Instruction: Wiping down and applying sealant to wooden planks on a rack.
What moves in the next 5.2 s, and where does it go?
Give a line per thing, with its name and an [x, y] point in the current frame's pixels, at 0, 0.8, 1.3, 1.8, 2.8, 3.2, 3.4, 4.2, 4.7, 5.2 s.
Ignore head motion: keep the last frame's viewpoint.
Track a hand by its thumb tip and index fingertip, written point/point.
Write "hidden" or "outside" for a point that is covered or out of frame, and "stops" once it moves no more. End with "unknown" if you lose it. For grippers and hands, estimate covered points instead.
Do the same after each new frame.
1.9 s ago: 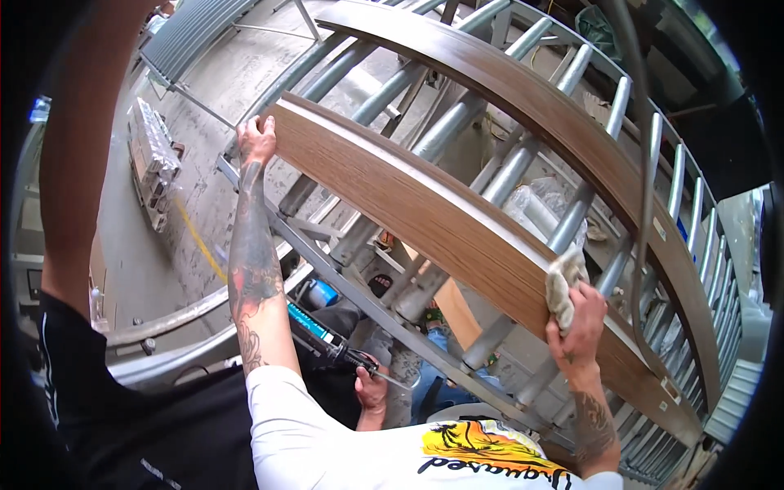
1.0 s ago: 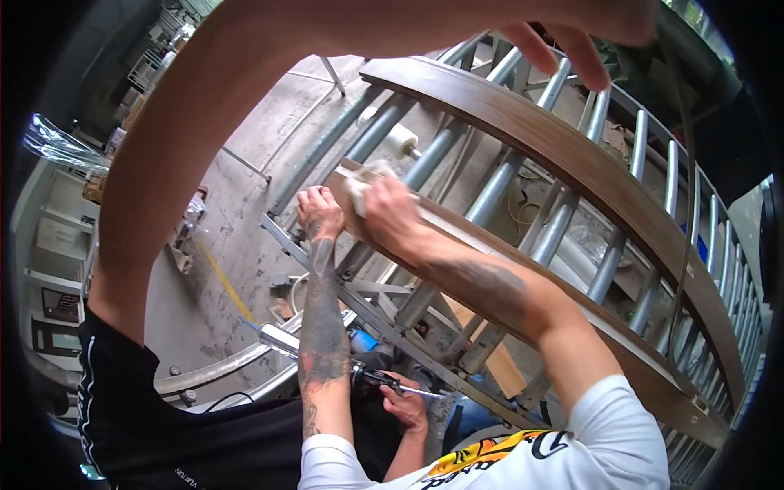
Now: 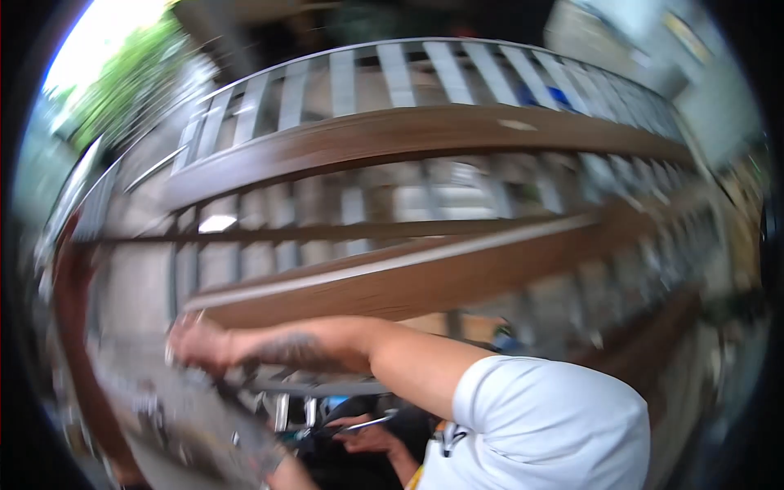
dirty beige rag: [175, 343] [612, 326] [671, 316] [673, 290] [712, 197] [674, 199] [693, 186] [691, 198] [691, 197] [671, 200]
left hand: [84, 264]/[79, 225] [519, 278]/[516, 243] [594, 341]/[602, 310] [621, 317]/[630, 295] [653, 248]/[664, 196] [653, 247]/[663, 197] [653, 247]/[662, 199] [677, 228]/[666, 202] [669, 224]/[662, 201] [661, 239]/[664, 192]
right hand: [195, 363]/[181, 351] [606, 347]/[622, 330] [669, 334]/[675, 318] [673, 309]/[677, 291] [708, 208]/[710, 201] [676, 221]/[677, 206] [696, 200]/[697, 190] [692, 209]/[695, 199] [690, 211]/[695, 200] [672, 223]/[673, 206]

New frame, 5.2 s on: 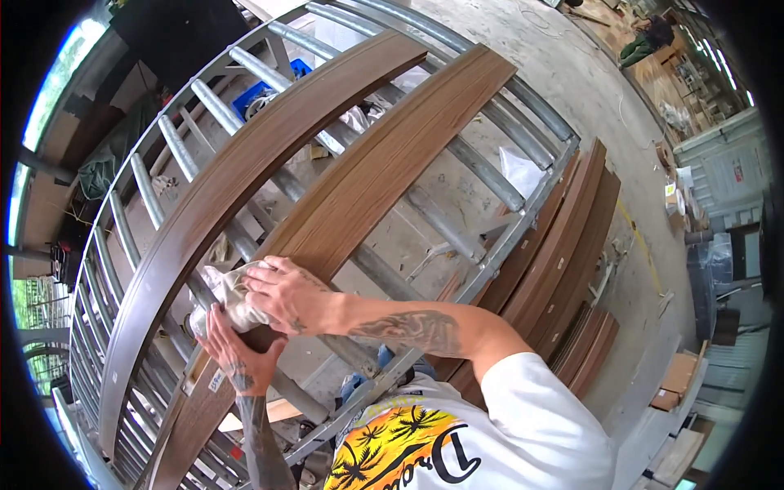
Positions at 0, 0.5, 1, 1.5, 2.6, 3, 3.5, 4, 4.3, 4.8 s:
dirty beige rag: [239, 294] [408, 91] [484, 46] [407, 135] [340, 281] [270, 412] outside outside outside outside
left hand: [281, 340]/[213, 305] [285, 343]/[217, 307] [281, 347]/[216, 313] [277, 349]/[217, 310] [298, 342]/[272, 320] [267, 438]/[267, 430] outside outside outside outside
right hand: [271, 318]/[251, 295] [420, 107]/[422, 92] [483, 56]/[497, 48] [419, 165]/[415, 133] [377, 270]/[349, 266] [286, 399]/[266, 381] [253, 477]/[247, 475] outside outside outside

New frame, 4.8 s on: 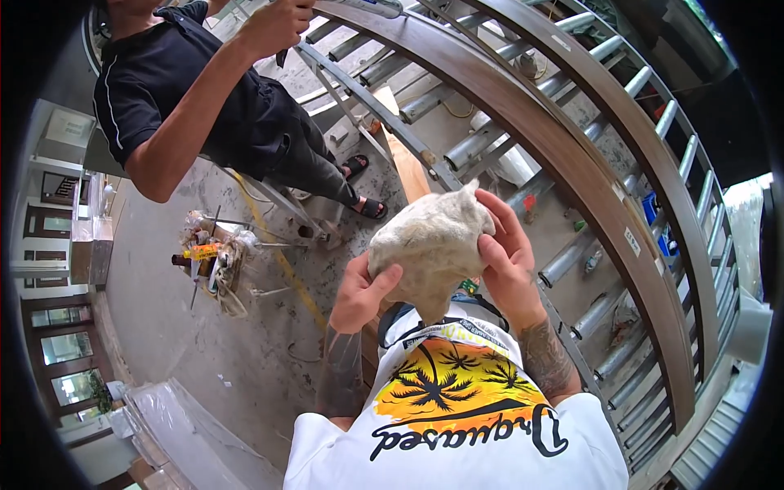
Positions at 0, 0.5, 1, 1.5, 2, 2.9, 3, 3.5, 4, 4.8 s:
dirty beige rag: [431, 245] [408, 257] [447, 251] [456, 231] [400, 299] [422, 257] [439, 254] [459, 242] [493, 248] [477, 323]
left hand: [397, 265]/[407, 244] [439, 276]/[449, 248] [438, 281]/[448, 250] [433, 265]/[443, 246] [371, 260]/[399, 245] [326, 247]/[352, 244] [343, 259]/[360, 247] [358, 251]/[355, 226] [394, 244]/[398, 224] [391, 335]/[389, 321]
right hand: [478, 242]/[476, 193] [395, 353]/[367, 328] [483, 274]/[463, 236] [474, 261]/[484, 207] [480, 251]/[486, 223] [492, 261]/[503, 230] [502, 260]/[522, 223] [542, 269]/[541, 240] [556, 284]/[565, 251] [548, 358]/[550, 340]

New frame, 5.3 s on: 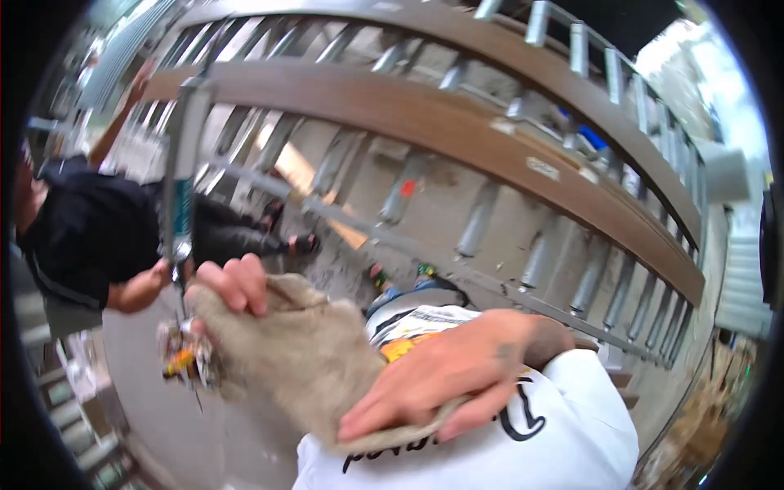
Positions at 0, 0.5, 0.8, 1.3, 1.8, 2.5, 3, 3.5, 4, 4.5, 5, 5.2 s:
dirty beige rag: [306, 361] [379, 308] [439, 268] [382, 268] [279, 286] [241, 320] [195, 305] [199, 310] [198, 312] [197, 314] [205, 294] [211, 288]
left hand: [196, 325]/[235, 308] [320, 239]/[359, 226] [378, 218]/[396, 180] [350, 262]/[349, 247] [255, 277]/[251, 276] [185, 338]/[175, 351] [188, 347]/[204, 331] [182, 353]/[199, 342] [179, 351]/[198, 340] [185, 361]/[199, 345] [190, 349]/[179, 353] [193, 344]/[184, 352]
right hand: [447, 433]/[434, 408] [384, 281]/[404, 267] [424, 244]/[435, 234] [375, 222]/[372, 212] [281, 272]/[268, 255] [242, 315]/[236, 307] [194, 299]/[196, 300] [199, 304]/[200, 307] unknown

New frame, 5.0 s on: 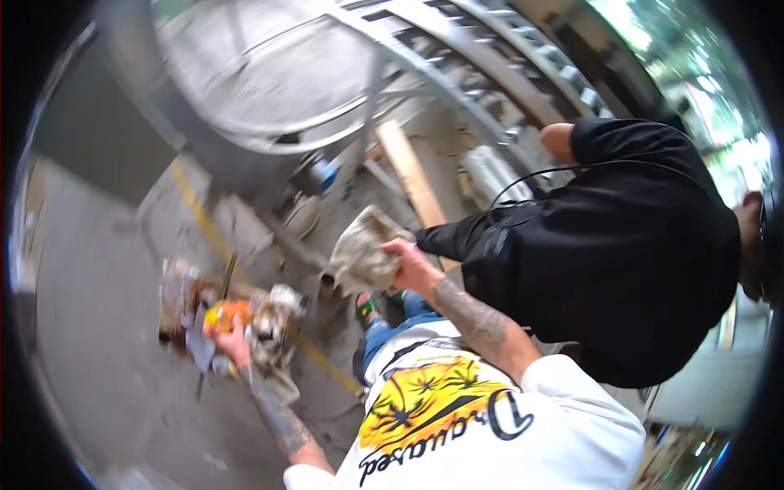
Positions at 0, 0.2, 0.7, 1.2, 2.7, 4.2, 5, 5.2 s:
dirty beige rag: [369, 250] [385, 246] [417, 246] [409, 236] [606, 217] [587, 196] [592, 192] [590, 191]
left hand: [240, 310]/[216, 308] [232, 303]/[209, 309] [230, 297]/[206, 308] [287, 295]/[286, 291] [511, 84]/[515, 63] [417, 12]/[410, 8] [414, 11]/[399, 2] [414, 15]/[398, 5]
right hand: [388, 242]/[374, 242] [397, 242]/[382, 241] [426, 243]/[412, 241] [416, 230]/[401, 229] [624, 229]/[613, 224] [610, 206]/[598, 205] [615, 198]/[604, 199] [615, 198]/[604, 200]

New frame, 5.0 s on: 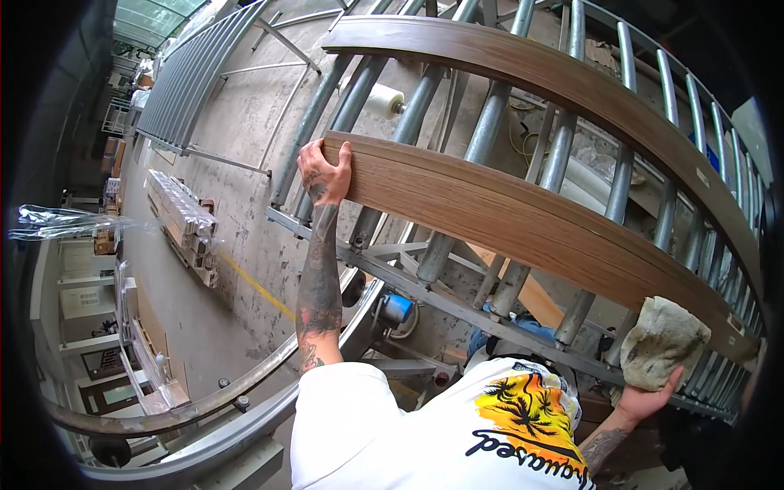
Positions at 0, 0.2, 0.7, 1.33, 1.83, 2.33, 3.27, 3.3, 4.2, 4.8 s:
dirty beige rag: [662, 343] [661, 340] [649, 344] [666, 347] [685, 367] stops
left hand: [345, 145]/[320, 140] [350, 148]/[323, 141] [348, 146]/[334, 136] [487, 205]/[486, 174] [643, 279]/[653, 254] [689, 317]/[707, 295] [720, 304]/[720, 299] stops
right hand: [681, 368]/[678, 343] [681, 368]/[677, 344] [670, 376]/[670, 335] [680, 373]/[678, 342] [691, 387]/[690, 364] [690, 392]/[690, 369] [686, 386]/[688, 366] [685, 387]/[688, 367] stops

